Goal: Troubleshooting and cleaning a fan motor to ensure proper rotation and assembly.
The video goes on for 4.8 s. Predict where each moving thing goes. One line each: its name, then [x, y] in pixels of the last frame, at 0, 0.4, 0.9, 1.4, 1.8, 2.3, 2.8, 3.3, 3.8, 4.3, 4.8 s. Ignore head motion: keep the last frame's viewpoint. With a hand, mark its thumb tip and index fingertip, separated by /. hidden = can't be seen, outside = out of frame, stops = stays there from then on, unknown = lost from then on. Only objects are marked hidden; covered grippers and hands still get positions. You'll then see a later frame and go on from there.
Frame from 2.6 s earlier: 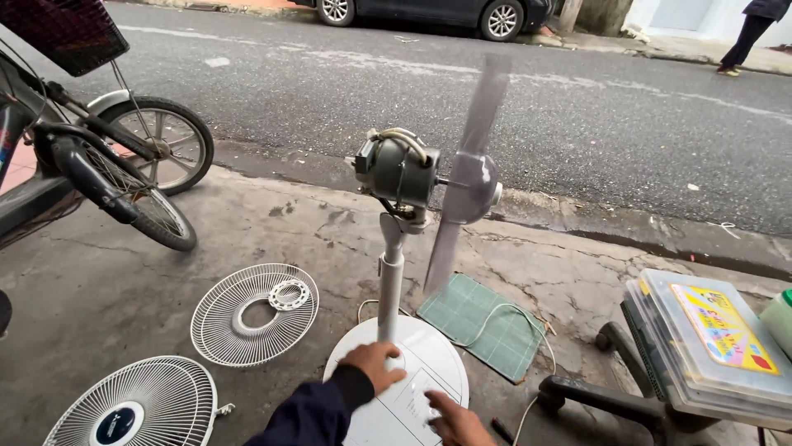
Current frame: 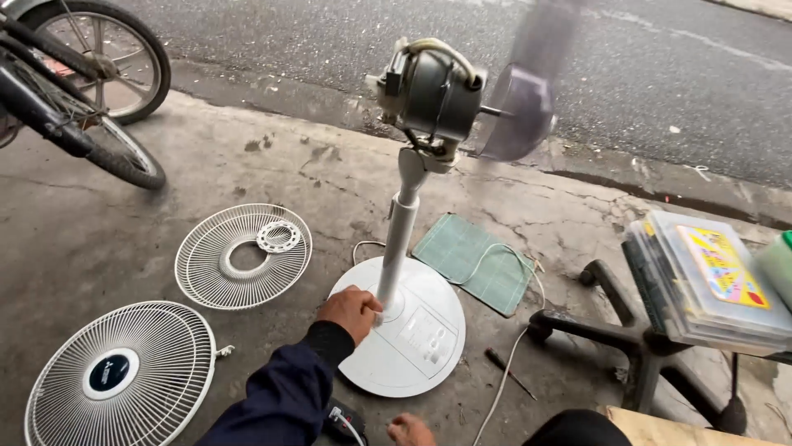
crumpled white tissue: [376, 318] [342, 323] [344, 324] [344, 325] [347, 322] [351, 310] [357, 302] [368, 296] stops
left hand: [365, 309]/[377, 315] [328, 317]/[345, 318] [331, 318]/[343, 319] [329, 320]/[343, 320] [333, 315]/[348, 319] [336, 301]/[354, 306] [356, 304]/[363, 300] [371, 299]/[371, 298] stops
right hand: [388, 425]/[390, 426] [420, 405]/[416, 392] [428, 380]/[429, 376] [427, 378]/[425, 374] [430, 374]/[429, 368] [491, 258]/[486, 254] [520, 246]/[510, 241] [579, 176]/[567, 164] [573, 132]/[565, 117] [565, 127]/[558, 112] [564, 128]/[558, 113]

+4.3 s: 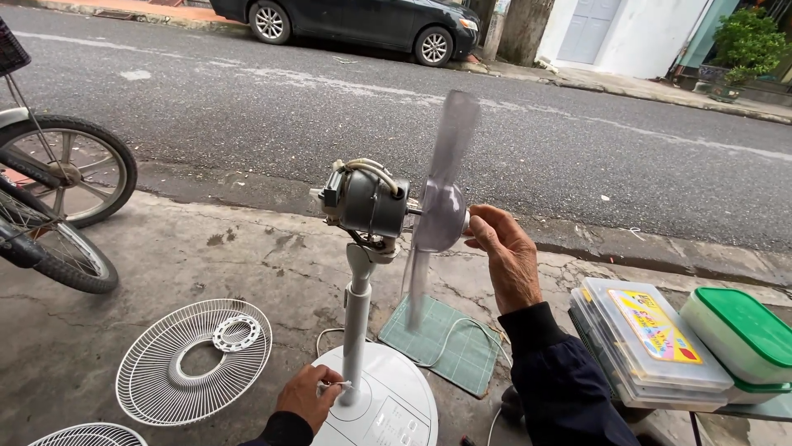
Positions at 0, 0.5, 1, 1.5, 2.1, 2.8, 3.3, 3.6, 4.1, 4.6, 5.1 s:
crumpled white tissue: [335, 387] [336, 386] [333, 385] [333, 384] [324, 301] hidden hidden hidden hidden hidden hidden
left hand: [337, 388]/[337, 387] [338, 388]/[335, 387] [337, 386]/[334, 386] [338, 385]/[333, 388] [346, 295]/[336, 285] [388, 263]/[354, 247] stops

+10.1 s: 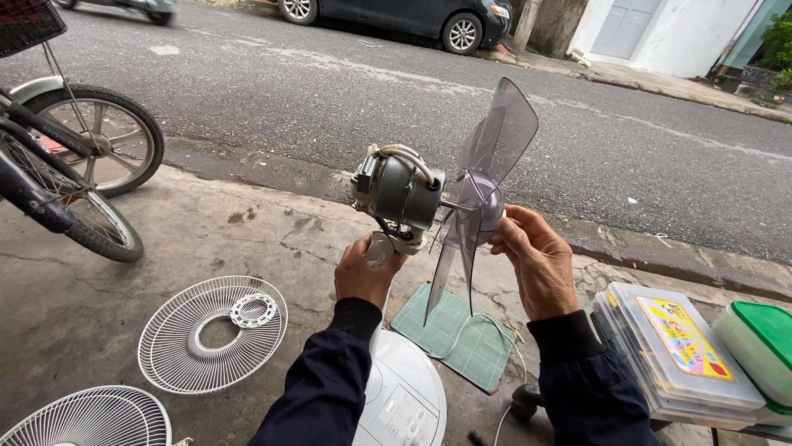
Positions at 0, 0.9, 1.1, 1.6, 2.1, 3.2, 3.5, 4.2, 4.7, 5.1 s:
left hand: [406, 254]/[375, 236] [406, 254]/[375, 237] [406, 254]/[374, 236] [403, 228]/[387, 235] [450, 178]/[442, 179] [467, 140]/[434, 149] [449, 171]/[452, 161] [454, 195]/[449, 172] [422, 54]/[392, 119] [282, 179]/[324, 189]

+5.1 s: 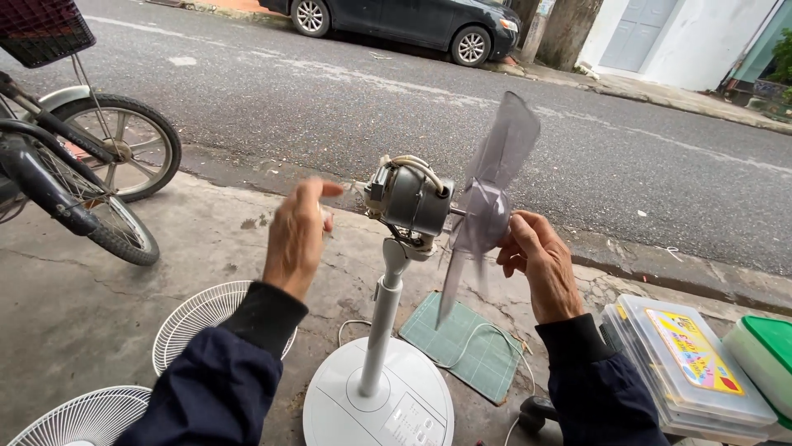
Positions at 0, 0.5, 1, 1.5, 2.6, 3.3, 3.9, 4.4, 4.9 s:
white blade cap nut: hidden hidden hidden hidden [509, 228] [510, 227] [511, 229] [511, 229] [522, 267]
left hand: [306, 185]/[344, 195] [394, 317]/[388, 306] [493, 314]/[450, 261] [459, 307]/[460, 284] [456, 302]/[454, 304] [456, 303]/[447, 261] [453, 303]/[448, 264] [456, 301]/[451, 264] [467, 303]/[468, 261]
right hand: [516, 220]/[503, 219] [512, 228]/[500, 240] [510, 228]/[500, 215] [509, 215]/[502, 231] [539, 225]/[521, 218] [527, 222]/[519, 215] [541, 224]/[523, 215] [519, 225]/[510, 234] [530, 267]/[515, 254]

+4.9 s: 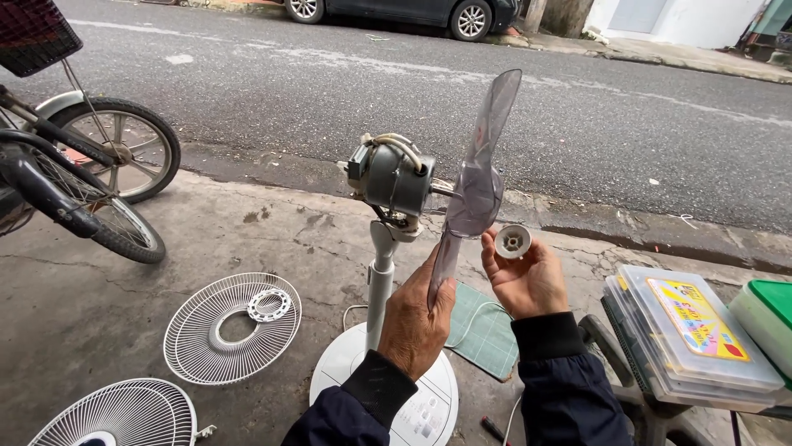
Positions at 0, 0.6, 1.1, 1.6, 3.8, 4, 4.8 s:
translucent purple fan blade: [475, 198] [512, 215] [510, 343] [431, 389] hidden hidden hidden
white blade cap nut: [512, 242] [543, 291] [575, 344] [448, 376] hidden hidden hidden
left hand: [449, 281]/[448, 238] [473, 288]/[473, 245] [455, 393]/[473, 371] outside/[403, 431] unknown
right hand: [520, 242]/[505, 229] [531, 231]/[513, 223] [585, 335]/[580, 329] [448, 388]/[449, 358] [483, 192]/[487, 181] [480, 199]/[477, 200] [459, 301]/[455, 298]

